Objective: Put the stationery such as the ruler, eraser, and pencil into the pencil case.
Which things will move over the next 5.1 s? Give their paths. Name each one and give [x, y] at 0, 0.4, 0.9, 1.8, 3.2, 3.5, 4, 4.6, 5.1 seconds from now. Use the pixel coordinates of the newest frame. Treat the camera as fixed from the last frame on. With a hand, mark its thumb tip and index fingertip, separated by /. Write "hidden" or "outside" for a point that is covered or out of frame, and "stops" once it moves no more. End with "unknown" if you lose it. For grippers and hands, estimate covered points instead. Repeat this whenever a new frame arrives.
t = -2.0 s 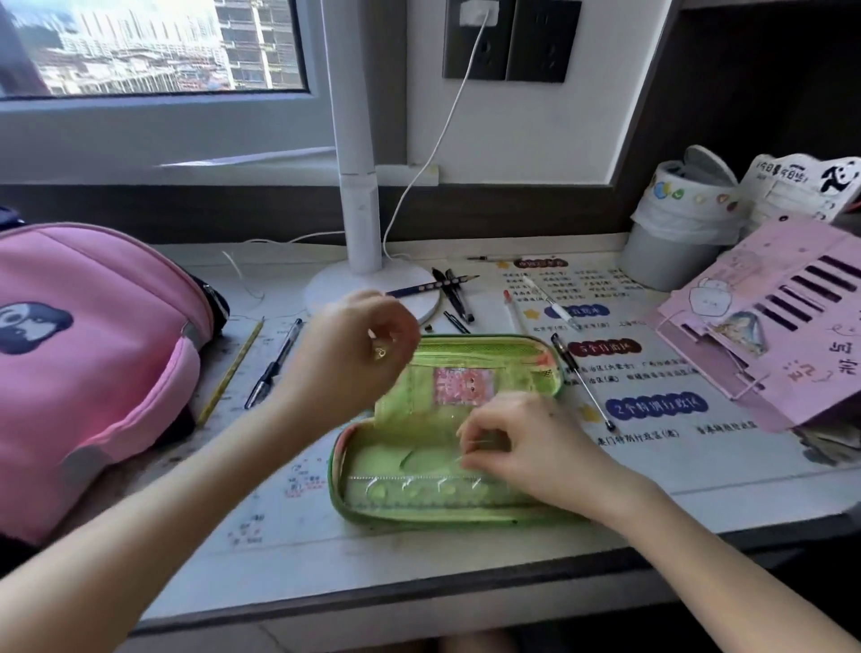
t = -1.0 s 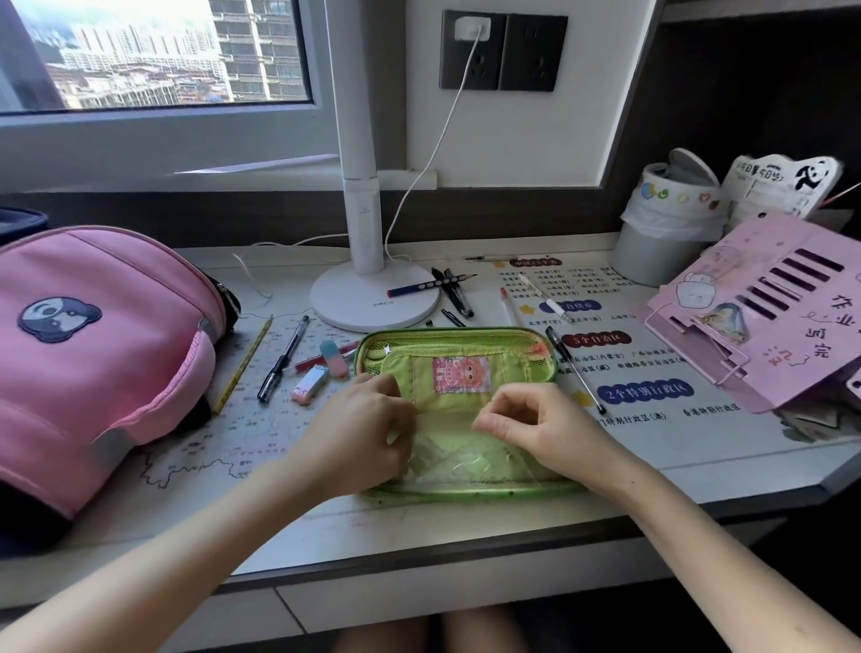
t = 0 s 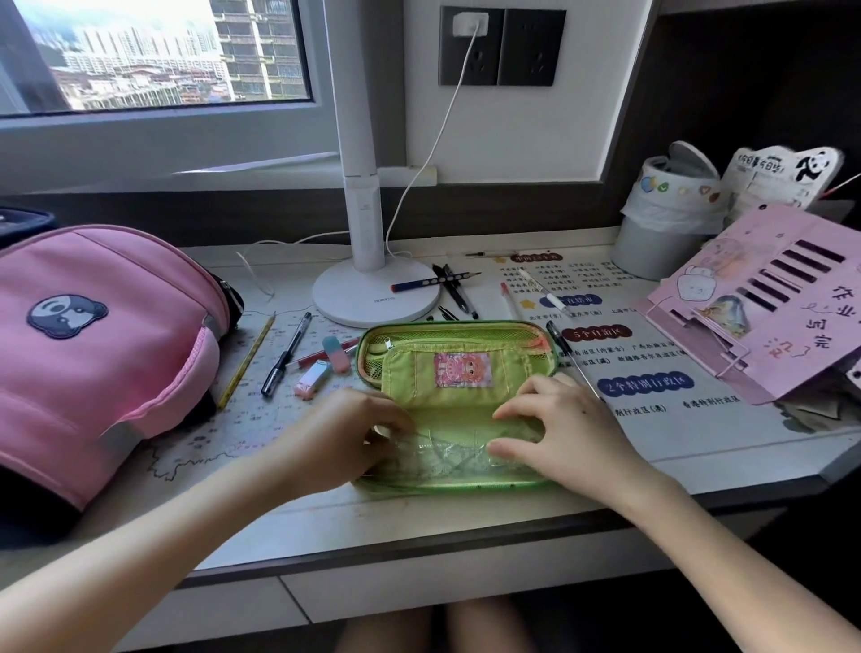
clear gel pen with black grip: [569, 354] [564, 347] [559, 340] [394, 400] [425, 412] stops
gel pen with black grip and label: [285, 355] [285, 355] [285, 355] [285, 355] [312, 318] [392, 421] [407, 421] [441, 424] [441, 424]
yellow pencil: [248, 361] [248, 361] [248, 361] [248, 361] [248, 361] [248, 361] [248, 361] [256, 331] [297, 337]
left hand: [391, 440]/[416, 435] [397, 340]/[400, 328] [359, 354]/[361, 355] [354, 395]/[357, 401] [278, 348]/[291, 354] [333, 429]/[354, 420] [309, 446]/[363, 426] [252, 372]/[266, 366] [260, 357]/[270, 357]
right hand: [483, 437]/[487, 407] [494, 347]/[505, 316] [565, 356]/[570, 343] [477, 380]/[472, 363] [479, 381]/[470, 378] [485, 376]/[477, 372] [484, 375]/[477, 374] [480, 376]/[474, 375] [480, 383]/[474, 378]

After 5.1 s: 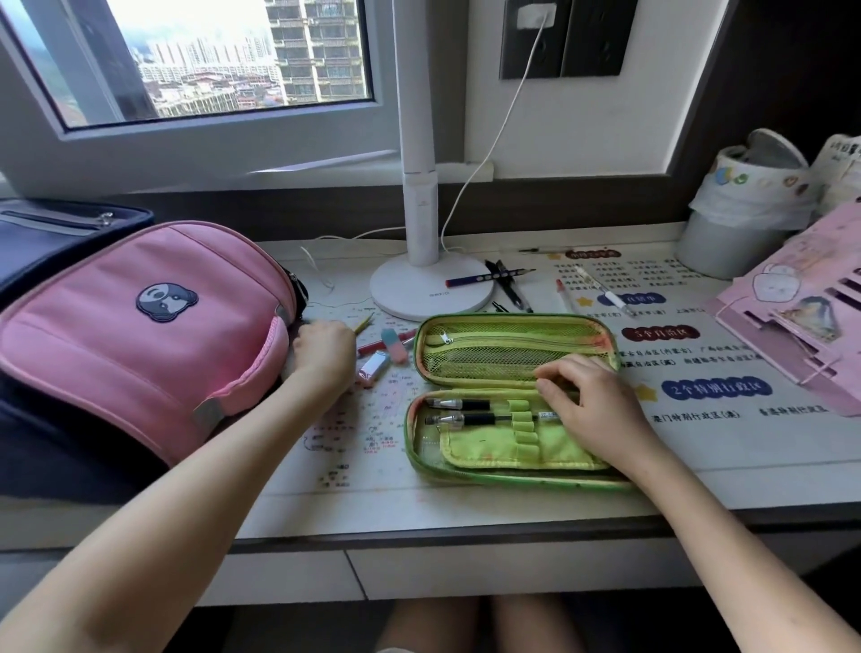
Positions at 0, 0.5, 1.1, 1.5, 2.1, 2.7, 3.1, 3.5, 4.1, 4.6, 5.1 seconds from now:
yellow pencil: [361, 327] [444, 362] [495, 424] [504, 425] stops
blue dotted pencil: [486, 277] [486, 277] [486, 277] [486, 277] [482, 271] [494, 277] [482, 261] [492, 390] [486, 432] [509, 438] [509, 438]
left hand: [324, 346]/[332, 346] [397, 371]/[414, 362] [463, 424]/[466, 425] [494, 359]/[490, 358] [438, 279]/[441, 284] [441, 283]/[447, 288] [445, 284]/[450, 281] [462, 389]/[465, 393] [468, 426]/[464, 432] [501, 393]/[506, 376] [500, 399]/[527, 364]
right hand: [538, 379]/[531, 374] [539, 381]/[531, 373] [540, 380]/[531, 373] [585, 329]/[575, 330] [534, 263]/[527, 271] [528, 274]/[534, 298] [506, 270]/[524, 287] [531, 380]/[521, 381] [561, 390]/[555, 395] [592, 309]/[588, 321] [526, 305]/[529, 302]

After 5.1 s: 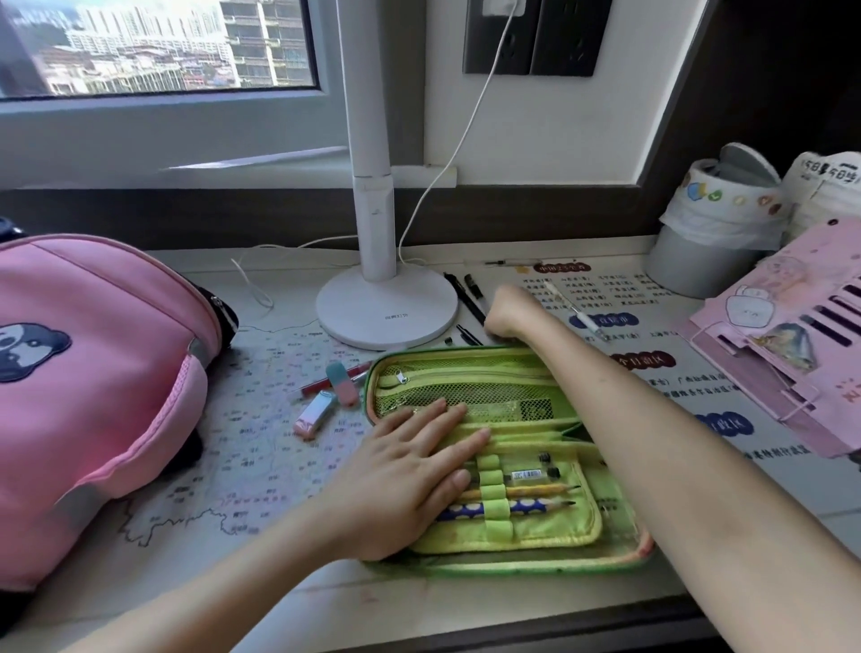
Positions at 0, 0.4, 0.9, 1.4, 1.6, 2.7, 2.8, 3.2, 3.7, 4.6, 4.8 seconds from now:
green pencil case: [491, 455] [491, 455] [491, 455] [491, 455] [491, 455] [491, 455] [491, 455] [499, 464] [497, 472] [493, 502] [513, 508]
frosted gel pen with black grip: [476, 289] [533, 339] [422, 501] [415, 542] [447, 543] hidden hidden [484, 538] stops
black retractable pen: [465, 299] [465, 299] [465, 299] [465, 299] [465, 299] [483, 306] [485, 323] [508, 304] [520, 481] [449, 471] [449, 471]
left hand: [468, 470]/[498, 416] [425, 411]/[435, 391] [361, 497]/[374, 490] [367, 538]/[372, 533] [416, 540]/[410, 546] [395, 348]/[402, 352] [397, 352]/[407, 353] [398, 386]/[392, 370] [408, 405]/[405, 381] [394, 464]/[408, 432] [407, 513]/[423, 491]
right hand: [494, 329]/[498, 328] [565, 351]/[555, 355] [561, 489]/[546, 473] [567, 495]/[551, 492] [568, 495]/[552, 492] [485, 308]/[488, 306] [483, 329]/[490, 322] [500, 311]/[513, 307] [522, 518]/[521, 494] [487, 497]/[480, 488] [492, 368]/[486, 368]

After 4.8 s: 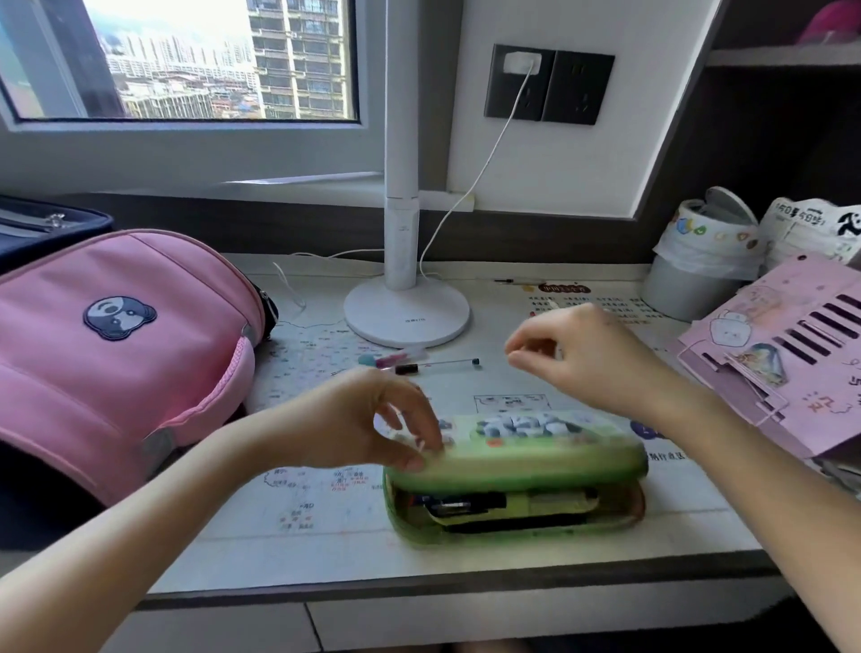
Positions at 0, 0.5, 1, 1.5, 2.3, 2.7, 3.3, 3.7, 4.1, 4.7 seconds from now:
green pencil case: [515, 474] [511, 474] [511, 474] [511, 474] [492, 479] [488, 461] [478, 422] [476, 414] stops
red pen: [397, 358] [370, 361] [441, 355] [486, 323] [498, 521] [487, 503] [411, 397] [436, 412] stops
pink and blue eraser in sleeve: hidden [343, 398] [338, 433] [331, 475] [331, 491] stops
small pink and blue eraser: [372, 374] [372, 374] [361, 400] [349, 428] [353, 447] stops
white pen: [574, 324] [574, 324] [574, 324] [574, 324] [574, 324] [574, 324] [574, 324] [574, 324] [565, 314] [500, 283]
clear pen with red tip: [541, 332] [541, 332] [541, 332] [541, 332] [541, 332] [541, 332] [541, 332] [541, 332] [541, 332] [507, 291]
left hand: [430, 461]/[443, 445] [365, 387]/[343, 344] [381, 372]/[384, 356] [365, 441]/[370, 427] [420, 418]/[443, 387] [445, 395]/[442, 391] [410, 336]/[406, 348] [397, 321]/[404, 321] [419, 329]/[424, 331] [428, 270]/[435, 276]
right hand: [503, 351]/[498, 353] [399, 366]/[383, 348] [458, 378]/[474, 382] [499, 342]/[501, 345] [521, 443]/[524, 439] [518, 417]/[517, 427] [434, 398]/[429, 394] [457, 385]/[466, 401] [572, 325]/[589, 335] [514, 295]/[524, 298]

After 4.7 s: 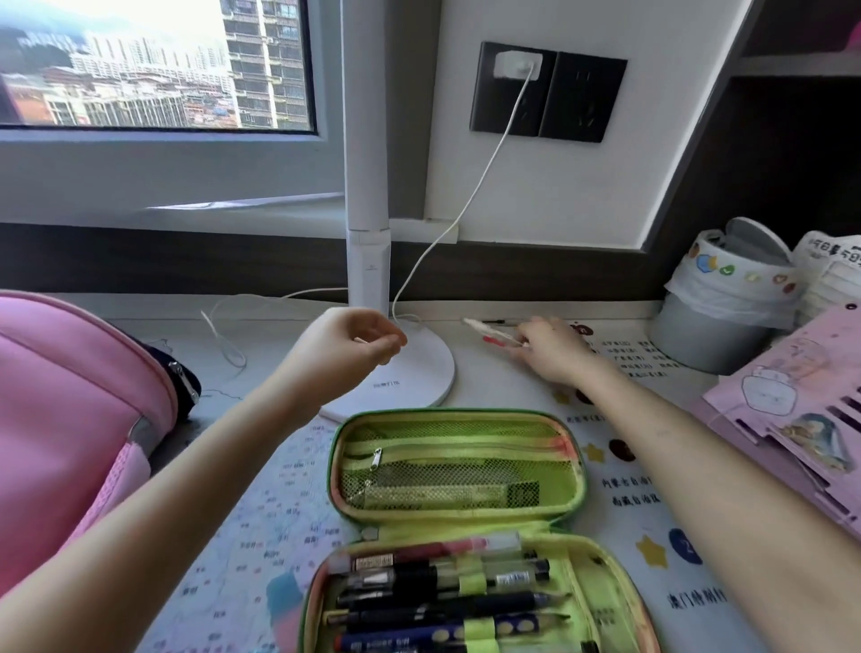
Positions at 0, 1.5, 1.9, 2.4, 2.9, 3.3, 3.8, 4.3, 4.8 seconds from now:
pink and blue eraser in sleeve: outside outside outside outside outside outside outside [281, 569] [625, 570]
small pink and blue eraser: [285, 609] [285, 609] hidden hidden hidden hidden [283, 643] [405, 560] [622, 637]
white pen: [491, 330] outside [389, 626] [396, 603] [464, 637] stops
clear pen with red tip: [500, 342] [414, 611] [411, 571] [421, 565] [430, 560] stops
left hand: [401, 333]/[410, 342] [343, 474]/[368, 484] [358, 544]/[395, 541] [369, 497]/[418, 517] [415, 561]/[435, 521] [416, 573]/[441, 531] outside [292, 612]/[272, 595] [627, 595]/[642, 561]
right hand: [508, 345]/[519, 347] [448, 639]/[453, 646] [456, 620]/[463, 602] [466, 610]/[465, 569] [586, 571]/[566, 524] [561, 588]/[536, 574] [255, 613]/[281, 550] [401, 522]/[385, 523] [629, 551]/[624, 552]

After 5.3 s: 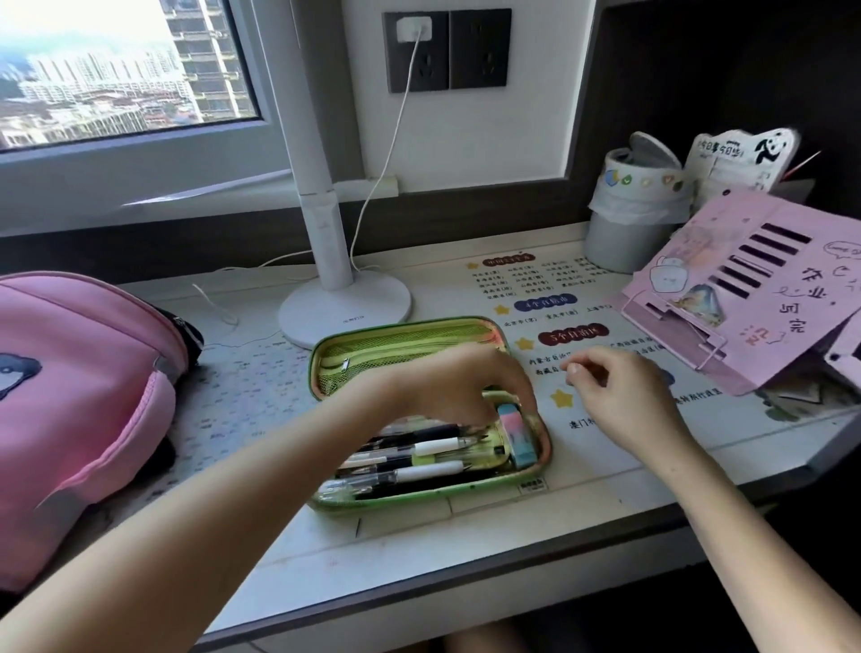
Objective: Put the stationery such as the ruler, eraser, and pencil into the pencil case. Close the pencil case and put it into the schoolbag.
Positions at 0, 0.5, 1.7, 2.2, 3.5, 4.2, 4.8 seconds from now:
green pencil case: [424, 415] [421, 404] [425, 434] [414, 408] [415, 378] [417, 381] [501, 355]
left hand: [486, 404]/[532, 406] [331, 291]/[349, 317] [334, 377]/[362, 401] [339, 379]/[350, 387] [371, 351]/[381, 336] [370, 356]/[383, 340] [197, 431]/[190, 405]
right hand: [571, 362]/[559, 357] [479, 305]/[472, 297] [408, 501]/[379, 392] [409, 457]/[381, 367] [381, 441]/[399, 456] [476, 316]/[463, 319] [468, 387]/[497, 313]

